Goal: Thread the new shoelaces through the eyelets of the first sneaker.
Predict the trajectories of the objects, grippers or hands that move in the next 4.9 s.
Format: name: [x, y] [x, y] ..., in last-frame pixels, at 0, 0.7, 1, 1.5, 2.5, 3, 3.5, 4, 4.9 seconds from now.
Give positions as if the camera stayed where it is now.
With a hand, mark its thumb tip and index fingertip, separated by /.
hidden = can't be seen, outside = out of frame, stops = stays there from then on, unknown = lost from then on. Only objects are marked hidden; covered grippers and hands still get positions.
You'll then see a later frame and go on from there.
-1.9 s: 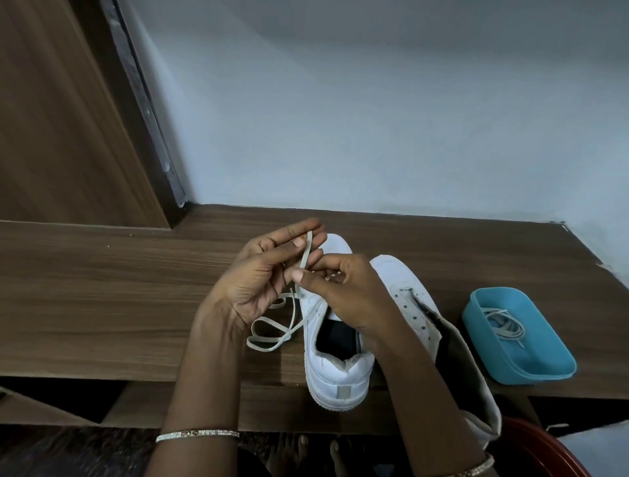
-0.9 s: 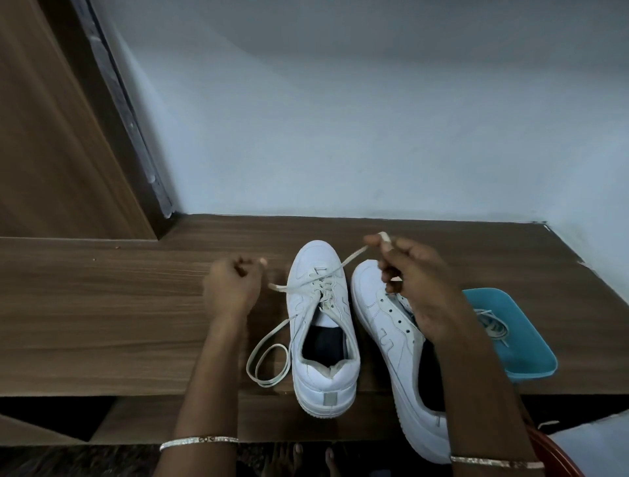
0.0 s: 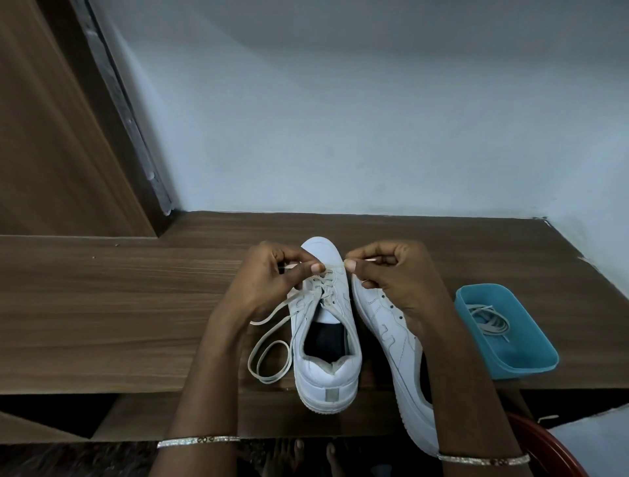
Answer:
white shoelace: [313, 290] [314, 294] [320, 295] [327, 295] stops
left hand: [321, 265]/[323, 268] [320, 275]/[325, 275] [326, 286]/[321, 286] [326, 301]/[327, 301] [337, 312]/[321, 265] [326, 327]/[312, 256] [326, 328]/[315, 258] [326, 328]/[317, 260] [299, 285]/[302, 285]
right hand: [347, 263]/[350, 259] [329, 273]/[339, 272] [320, 324]/[336, 299] [337, 312]/[346, 305] [380, 269]/[371, 272] [363, 280]/[363, 280] [380, 248]/[375, 256] [339, 297]/[344, 292] [380, 257]/[378, 260]

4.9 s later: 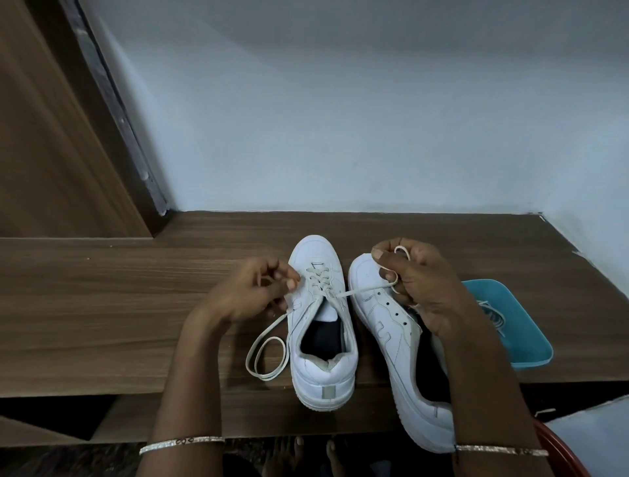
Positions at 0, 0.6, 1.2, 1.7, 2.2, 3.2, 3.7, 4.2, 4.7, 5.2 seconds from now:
white shoelace: [320, 289] [320, 291] [319, 291] [317, 285] [319, 283] [306, 298] [301, 304] [300, 293] [315, 289] [327, 276]
left hand: [294, 284]/[297, 283] [307, 301]/[308, 307] [297, 292]/[300, 303] [296, 269]/[298, 287] [306, 242]/[308, 272] [323, 265]/[312, 292] [311, 259]/[310, 278] [292, 255]/[303, 269] [310, 263]/[319, 280] [319, 266]/[322, 282]
right hand: [375, 254]/[373, 257] [336, 300]/[349, 306] [351, 293]/[352, 305] [332, 281]/[335, 297] [335, 247]/[338, 279] [313, 298]/[315, 296] [313, 308]/[314, 294] [307, 297]/[313, 294] [328, 262]/[320, 259] [386, 213]/[366, 227]

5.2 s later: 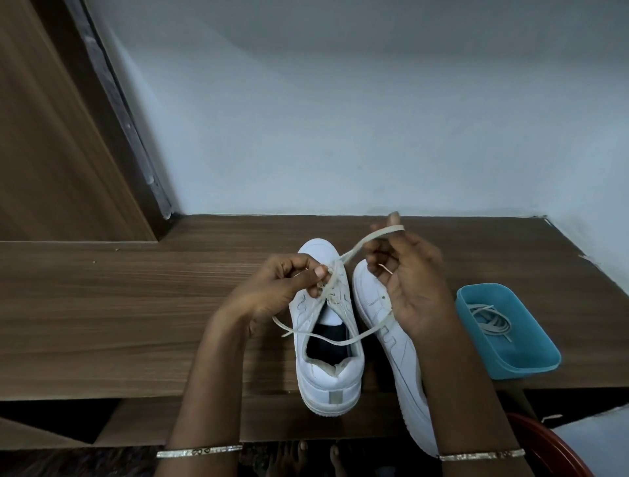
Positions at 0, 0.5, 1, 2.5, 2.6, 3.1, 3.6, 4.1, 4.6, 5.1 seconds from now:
white shoelace: [332, 280] [329, 288] [318, 288] [319, 286] [320, 284] [318, 278] [333, 281] [335, 288] [327, 291] [327, 292]
left hand: [323, 270]/[327, 286] [313, 262]/[315, 284] [311, 263]/[309, 287] [313, 267]/[298, 283] [311, 268]/[305, 282] [307, 265]/[314, 276] [320, 271]/[321, 269] [319, 282]/[320, 281] [309, 276]/[312, 279] [315, 299]/[316, 289]
right hand: [391, 217]/[372, 231] [365, 248]/[379, 234] [317, 283]/[313, 283] [318, 296]/[304, 260] [320, 292]/[304, 258] [322, 282]/[310, 267] [386, 230]/[392, 248] [417, 254]/[437, 266] [377, 272]/[383, 274] [337, 291]/[342, 292]

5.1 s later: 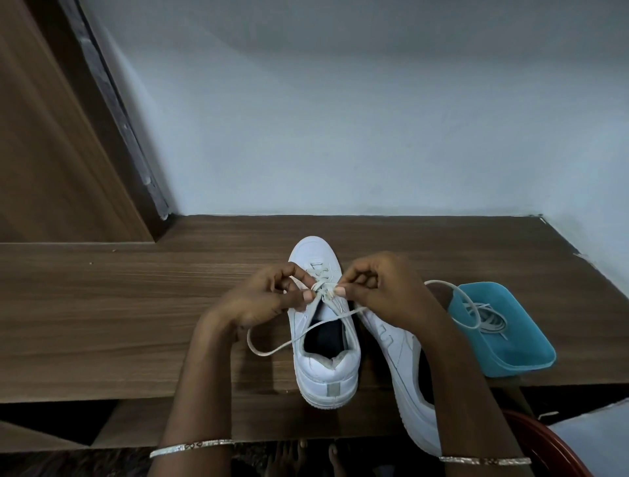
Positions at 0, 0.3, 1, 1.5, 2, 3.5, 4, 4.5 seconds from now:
left hand: [312, 299]/[313, 289] [297, 294]/[299, 296] [315, 259]/[318, 276] [312, 260]/[325, 266] [321, 273]/[333, 268] [327, 275]/[311, 274] [321, 275]/[330, 265] [320, 271]/[324, 275]
right hand: [334, 291]/[339, 291] [354, 300]/[359, 300] [346, 258]/[344, 280] [347, 253]/[334, 258] [333, 266]/[321, 259] [326, 266]/[324, 267] [333, 267]/[333, 265] [330, 285]/[334, 269]

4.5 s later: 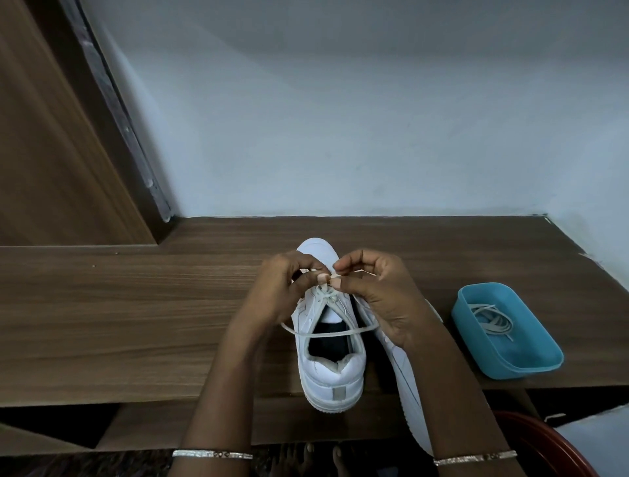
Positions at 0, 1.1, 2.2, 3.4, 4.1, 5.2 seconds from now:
white sneaker: [327, 327] [327, 327] [327, 327] [327, 327] [322, 327] [311, 325]
white shoelace: [327, 290] [327, 289] [324, 294] [303, 300] [322, 293] [307, 294]
left hand: [324, 273]/[327, 277] [314, 269]/[308, 276] [295, 273]/[297, 282] [301, 307]/[297, 313] [334, 341]/[309, 329] [282, 323]/[272, 324]
right hand: [333, 287]/[337, 271] [346, 276]/[349, 285] [358, 284]/[366, 293] [282, 350]/[297, 363] [396, 321]/[390, 316] [374, 343]/[372, 341]

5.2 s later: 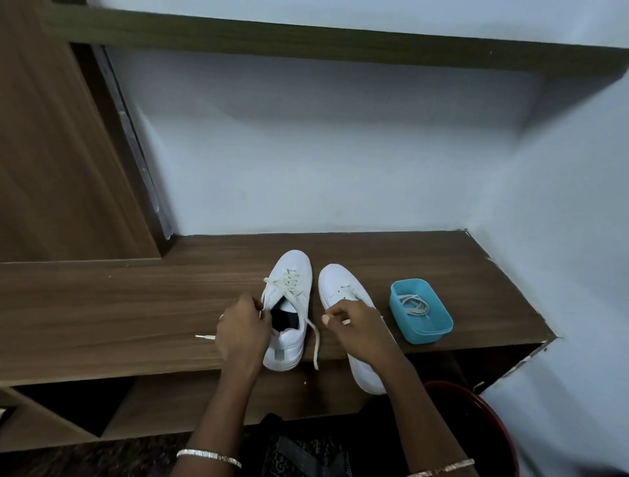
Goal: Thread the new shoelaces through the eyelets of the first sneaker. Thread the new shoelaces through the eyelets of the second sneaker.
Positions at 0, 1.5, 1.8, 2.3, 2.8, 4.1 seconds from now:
white shoelace: [414, 305] [417, 279] [419, 276] [405, 292] [392, 350] [404, 328]
left hand: [266, 308]/[259, 309] [397, 284]/[404, 280] [404, 286]/[415, 261] [359, 277]/[370, 282] [287, 284]/[297, 284] [374, 321]/[379, 331]
right hand: [326, 315]/[326, 315] [416, 283]/[421, 285] [422, 275]/[416, 274] [439, 289]/[427, 296] [490, 307]/[477, 316] [429, 306]/[427, 320]

